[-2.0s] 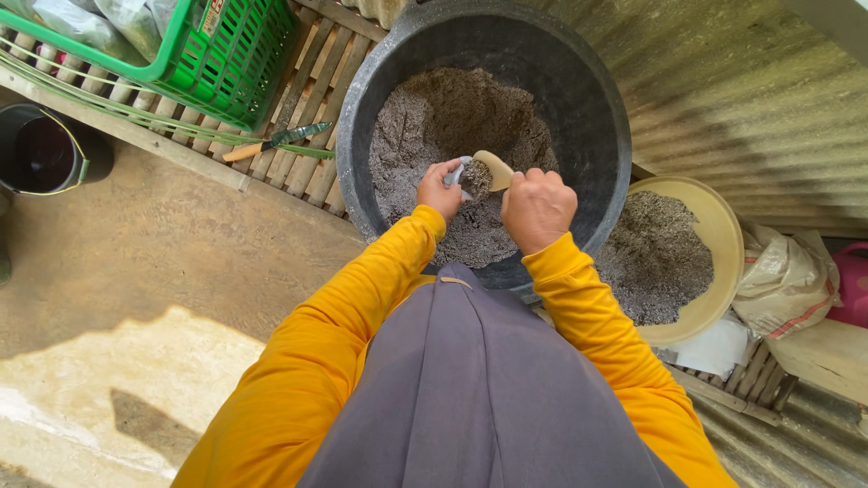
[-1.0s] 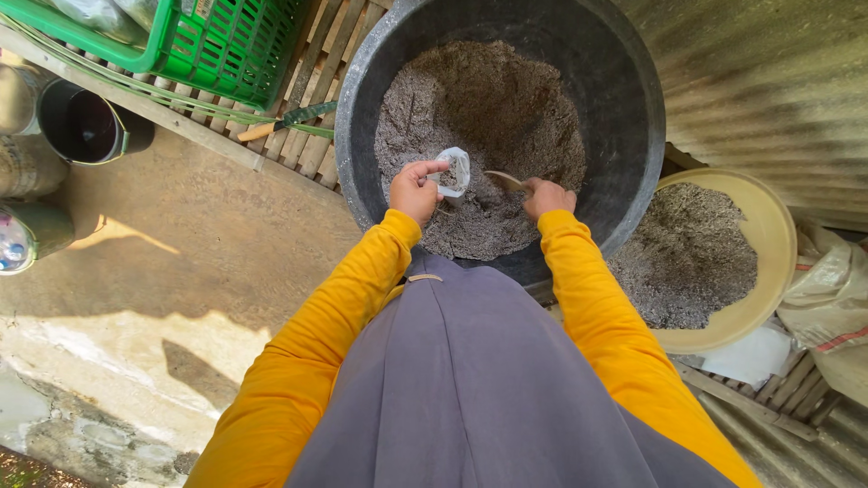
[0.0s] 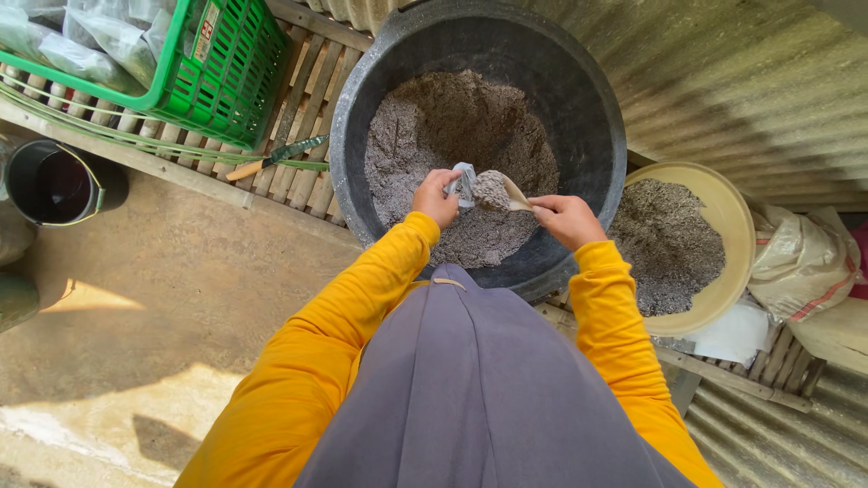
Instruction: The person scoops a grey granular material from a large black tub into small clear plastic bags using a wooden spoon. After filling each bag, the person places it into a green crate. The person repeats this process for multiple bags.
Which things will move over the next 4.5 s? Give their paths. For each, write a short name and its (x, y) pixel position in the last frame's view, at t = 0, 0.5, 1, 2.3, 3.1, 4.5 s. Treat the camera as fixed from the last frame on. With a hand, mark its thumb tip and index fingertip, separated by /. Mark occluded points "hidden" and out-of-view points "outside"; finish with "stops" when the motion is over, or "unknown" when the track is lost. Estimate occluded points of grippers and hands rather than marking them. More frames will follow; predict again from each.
wooden spoon: (511, 197) (469, 179) (486, 176) (491, 250) (466, 190) (490, 150)
small clear plastic bag: (462, 186) (456, 187) (450, 185) (448, 182) (445, 193) (455, 180)
left hand: (454, 197)/(460, 174) (455, 201)/(459, 175) (441, 194)/(443, 168) (441, 189)/(443, 170) (441, 196)/(437, 175) (438, 189)/(447, 172)
right hand: (536, 212)/(530, 203) (481, 201)/(484, 200) (509, 189)/(511, 189) (508, 248)/(503, 243) (484, 218)/(484, 198) (496, 174)/(498, 178)

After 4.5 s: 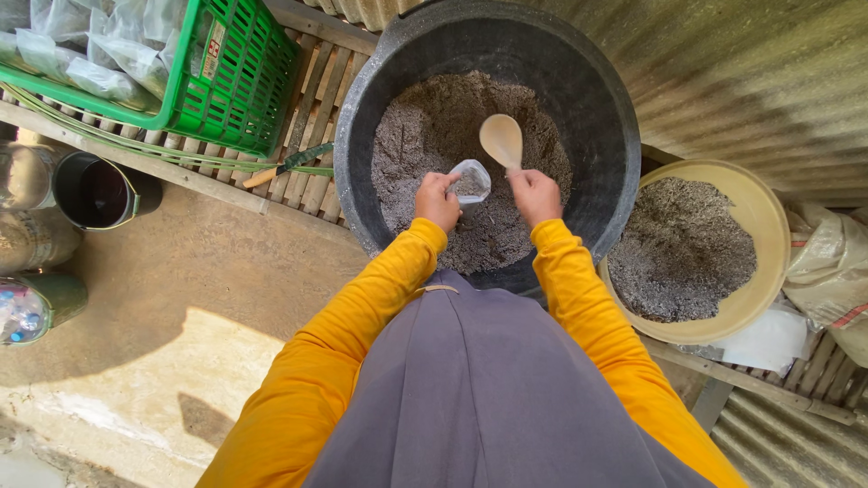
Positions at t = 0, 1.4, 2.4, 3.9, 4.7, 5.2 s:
wooden spoon: (506, 149) (532, 207) (515, 199) (466, 181) (480, 186) (508, 187)
small clear plastic bag: (469, 182) (459, 181) (470, 179) (451, 179) (451, 183) (449, 188)
left hand: (452, 191)/(462, 174) (443, 196)/(456, 181) (463, 194)/(465, 170) (452, 194)/(443, 166) (446, 196)/(448, 168) (438, 196)/(438, 167)
right hand: (513, 174)/(516, 178) (546, 213)/(549, 215) (536, 212)/(529, 202) (480, 230)/(488, 196) (500, 219)/(505, 192) (529, 203)/(526, 195)

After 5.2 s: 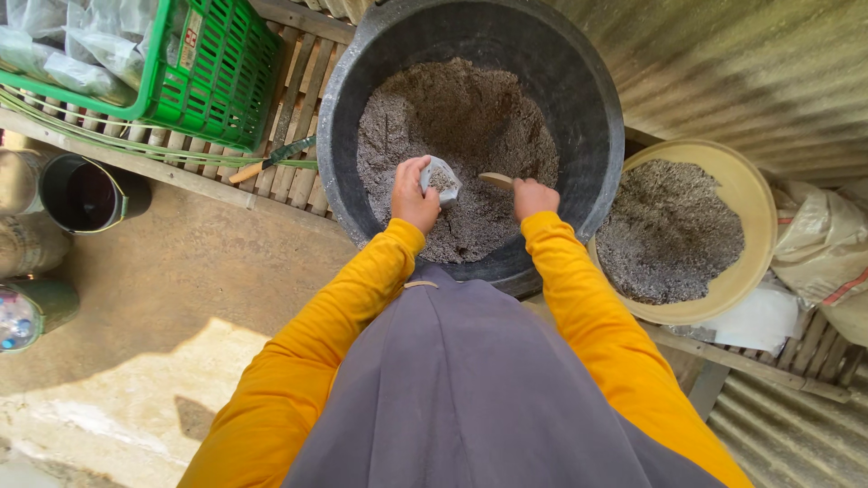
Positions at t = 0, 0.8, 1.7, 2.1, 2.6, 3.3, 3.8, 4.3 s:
wooden spoon: (500, 180) (507, 225) (465, 187) (456, 184) (530, 215) (506, 236) (510, 212) (475, 184)
left hand: (429, 189)/(428, 159) (433, 188)/(436, 162) (444, 188)/(439, 154) (441, 183)/(434, 151) (436, 189)/(438, 154) (435, 188)/(437, 158) (439, 191)/(445, 161) (449, 193)/(446, 157)
right hand: (522, 195)/(519, 188) (536, 230)/(526, 220) (483, 221)/(481, 196) (477, 224)/(474, 195) (550, 223)/(550, 220) (516, 238)/(518, 233) (536, 223)/(526, 216) (490, 214)/(489, 192)

